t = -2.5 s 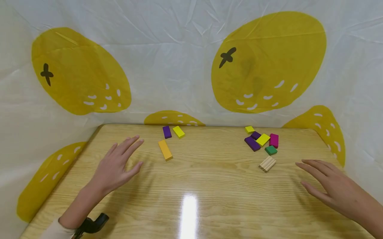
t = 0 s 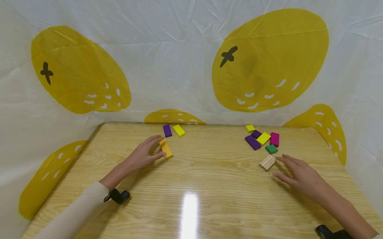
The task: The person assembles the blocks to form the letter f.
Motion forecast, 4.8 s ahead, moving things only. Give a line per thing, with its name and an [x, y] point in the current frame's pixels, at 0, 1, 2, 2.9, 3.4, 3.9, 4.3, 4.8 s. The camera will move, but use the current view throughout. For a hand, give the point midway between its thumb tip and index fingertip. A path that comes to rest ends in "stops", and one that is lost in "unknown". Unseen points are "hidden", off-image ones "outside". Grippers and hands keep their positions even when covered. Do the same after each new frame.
long orange block: [166, 149] [167, 149] [168, 149] [169, 149] [170, 150] [174, 150] [177, 151] [181, 152]
natural wood block: [268, 163] [268, 163] [268, 163] [267, 162] [266, 163] [263, 163] [259, 165] [255, 167]
left hand: [168, 146] [170, 152] [172, 152] [173, 153] [175, 153] [178, 154] [181, 156] [185, 157]
right hand: [279, 167] [273, 167] [272, 165] [274, 167] [273, 168] [270, 169] [266, 171] [262, 173]

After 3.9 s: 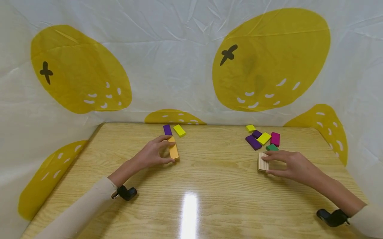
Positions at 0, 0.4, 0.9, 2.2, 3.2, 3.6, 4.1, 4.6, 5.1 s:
long orange block: [174, 149] [176, 151] [181, 151] [198, 155] [208, 164] [209, 165] [210, 166] [211, 167] [212, 170]
natural wood block: [263, 162] [260, 165] [255, 166] [238, 173] [228, 181] [224, 184] [220, 189] [217, 190] [212, 193]
left hand: [178, 153] [181, 155] [185, 157] [202, 161] [213, 169] [215, 168] [214, 170] [216, 173] [216, 179]
right hand: [271, 168] [267, 171] [262, 173] [244, 179] [233, 187] [228, 189] [224, 194] [227, 200] [222, 203]

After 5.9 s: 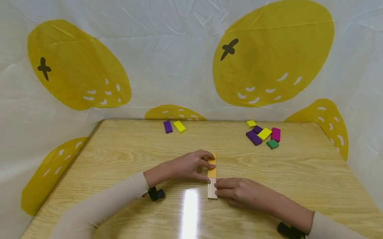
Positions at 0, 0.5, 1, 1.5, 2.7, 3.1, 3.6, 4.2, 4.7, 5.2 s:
large purple block: [254, 138] [254, 138] [254, 138] [254, 138] [254, 138] [254, 138] [254, 138] [250, 137] [243, 138] [232, 137]
right hand: [224, 197] [224, 197] [227, 198] [226, 197] [250, 158] [259, 142] [258, 139] [254, 139] [247, 139] [236, 140]

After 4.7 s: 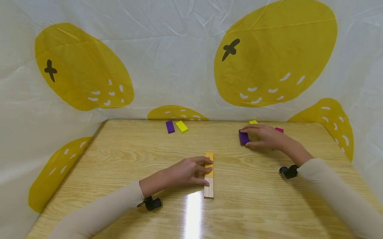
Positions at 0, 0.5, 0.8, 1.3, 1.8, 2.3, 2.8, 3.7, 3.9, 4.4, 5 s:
large purple block: [244, 137] [233, 137] [227, 137] [218, 141] [210, 145] [208, 147] stops
right hand: [249, 139] [237, 139] [231, 139] [222, 144] [213, 147] [212, 147] stops

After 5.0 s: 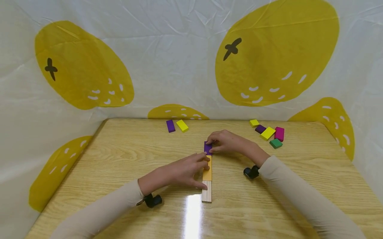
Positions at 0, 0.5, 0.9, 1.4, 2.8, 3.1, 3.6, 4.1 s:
right hand: [212, 149] [214, 148] [226, 145] [250, 138] [268, 134] [270, 136] [270, 139] [267, 141]

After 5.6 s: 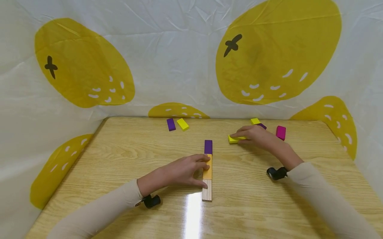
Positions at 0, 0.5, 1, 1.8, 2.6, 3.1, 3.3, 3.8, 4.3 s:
yellow rectangular block: [237, 138] [225, 144] [221, 144] stops
right hand: [239, 140] [228, 146] [221, 146] [218, 146] [218, 145] [221, 146] [220, 145] [217, 145] [215, 145]

